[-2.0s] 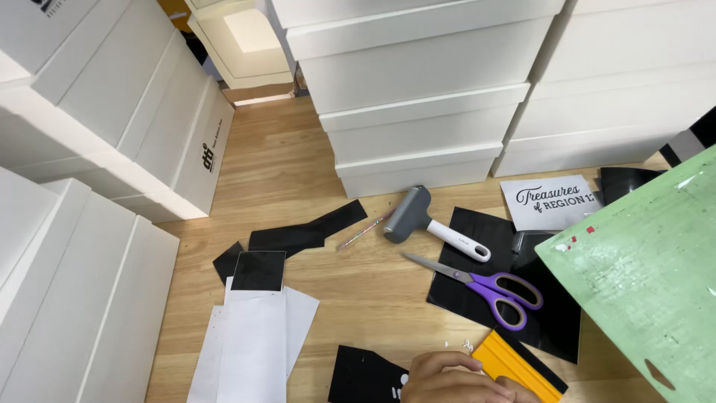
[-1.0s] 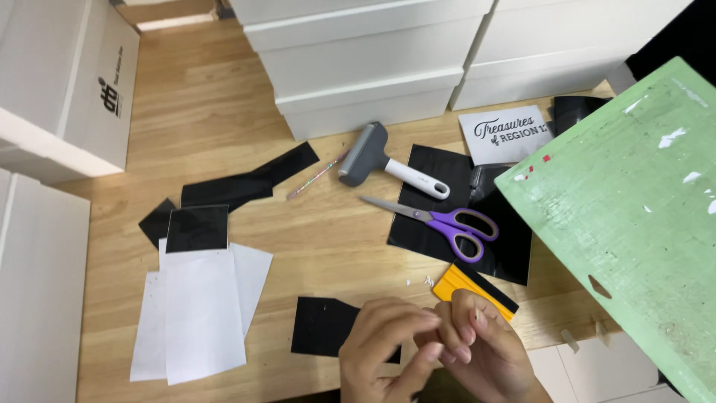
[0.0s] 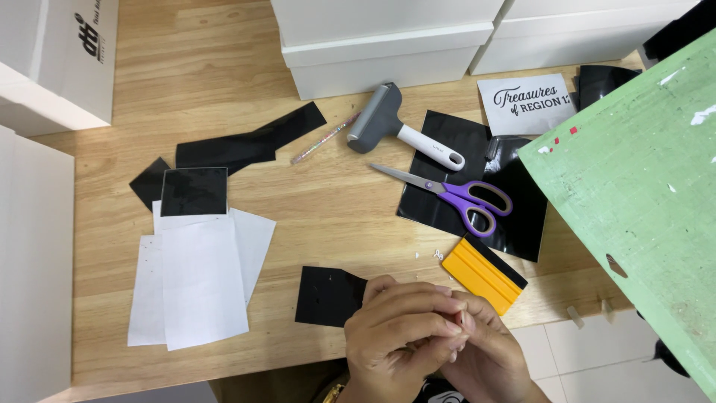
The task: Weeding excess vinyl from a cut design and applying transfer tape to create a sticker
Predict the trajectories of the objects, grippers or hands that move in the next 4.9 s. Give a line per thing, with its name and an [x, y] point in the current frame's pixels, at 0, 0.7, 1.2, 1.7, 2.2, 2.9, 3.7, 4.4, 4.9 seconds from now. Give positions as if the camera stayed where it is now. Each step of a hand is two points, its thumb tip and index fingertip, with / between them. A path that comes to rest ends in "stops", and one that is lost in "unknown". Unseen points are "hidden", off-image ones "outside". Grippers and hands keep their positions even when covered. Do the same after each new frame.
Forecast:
left hand: [464, 331]/[457, 326] [455, 327]/[457, 318] [463, 335]/[462, 329] [453, 322]/[453, 328] [455, 336]/[460, 333] [450, 341]/[459, 342] [448, 337]/[466, 341] [440, 341]/[450, 360] [453, 353]/[440, 336]
right hand: [465, 315]/[446, 313] [463, 322]/[449, 336] [470, 334]/[453, 327] [464, 331]/[452, 343] [470, 331]/[454, 335] [465, 341]/[466, 357] [472, 351]/[487, 371] [459, 355]/[475, 384] [460, 347]/[464, 376]

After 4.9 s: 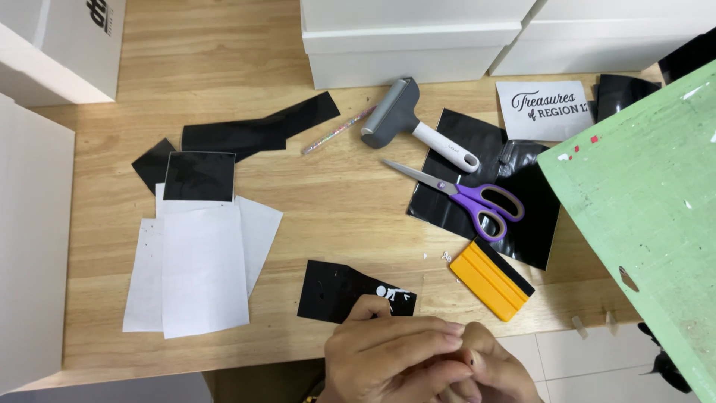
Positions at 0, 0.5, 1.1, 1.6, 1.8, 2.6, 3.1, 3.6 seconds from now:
black vinyl piece with white cut design: [351, 292] [351, 292] [351, 292] [351, 292] [351, 292] [331, 278] stops
left hand: [473, 363]/[459, 344] [465, 367]/[465, 365] outside [204, 379]/[197, 367] [335, 320]/[332, 307] [354, 300]/[340, 288] stops
right hand: [471, 354]/[473, 384] [463, 372]/[466, 401] outside [429, 310]/[417, 310] [421, 289]/[420, 294] [365, 285]/[361, 287] [368, 286]/[363, 288] [370, 283]/[367, 285]

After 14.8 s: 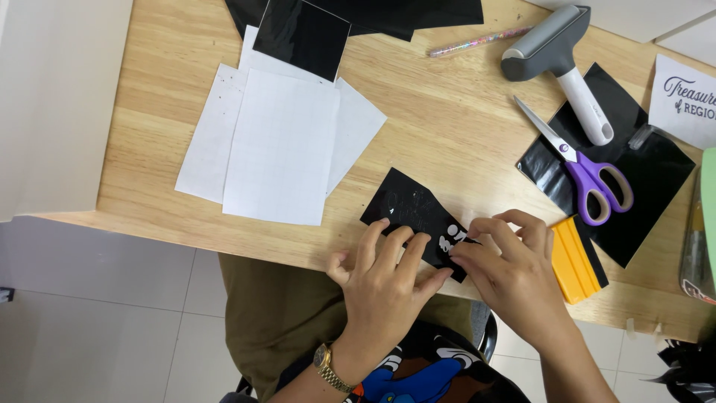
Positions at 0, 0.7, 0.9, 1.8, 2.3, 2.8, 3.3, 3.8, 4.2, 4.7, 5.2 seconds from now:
white vinyl lettering scrap: [445, 244] [444, 244] [443, 244] [450, 245] [456, 247] [543, 216] [529, 222] stops
right hand: [456, 254]/[458, 251] [458, 249]/[456, 244] [459, 249]/[456, 245] [471, 242]/[471, 240] [482, 244]/[480, 244] [563, 224]/[565, 222] [527, 232]/[539, 234] [459, 251]/[462, 255] [457, 247]/[464, 256] [459, 248]/[461, 253] [463, 246]/[466, 249]

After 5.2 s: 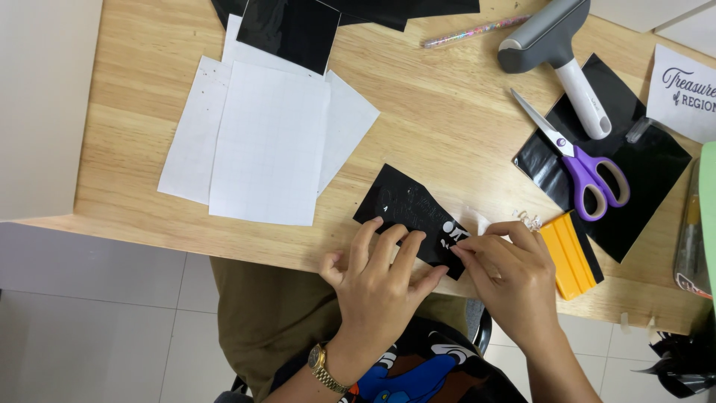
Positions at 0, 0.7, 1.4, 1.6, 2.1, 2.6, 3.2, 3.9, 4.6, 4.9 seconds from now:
black vinyl piece with white cut design: [412, 217] [413, 219] [415, 220] [413, 218] [412, 218] [412, 218] [413, 219] [415, 221] [420, 223] [429, 227]
left hand: [443, 257]/[418, 239] [445, 258]/[418, 241] [442, 259]/[415, 244] [444, 258]/[415, 244] [443, 257]/[414, 244] [443, 257]/[413, 245] [443, 258]/[415, 244] [445, 260]/[418, 246] [446, 263]/[417, 246] [462, 279]/[420, 248]
right hand: [460, 244]/[462, 247] [463, 239]/[465, 241] [552, 231]/[543, 220] [471, 249]/[476, 245] [450, 242]/[451, 247] [455, 240]/[457, 242] [451, 241]/[451, 237] [451, 245]/[453, 243] [515, 229]/[516, 225] [561, 231]/[569, 233]

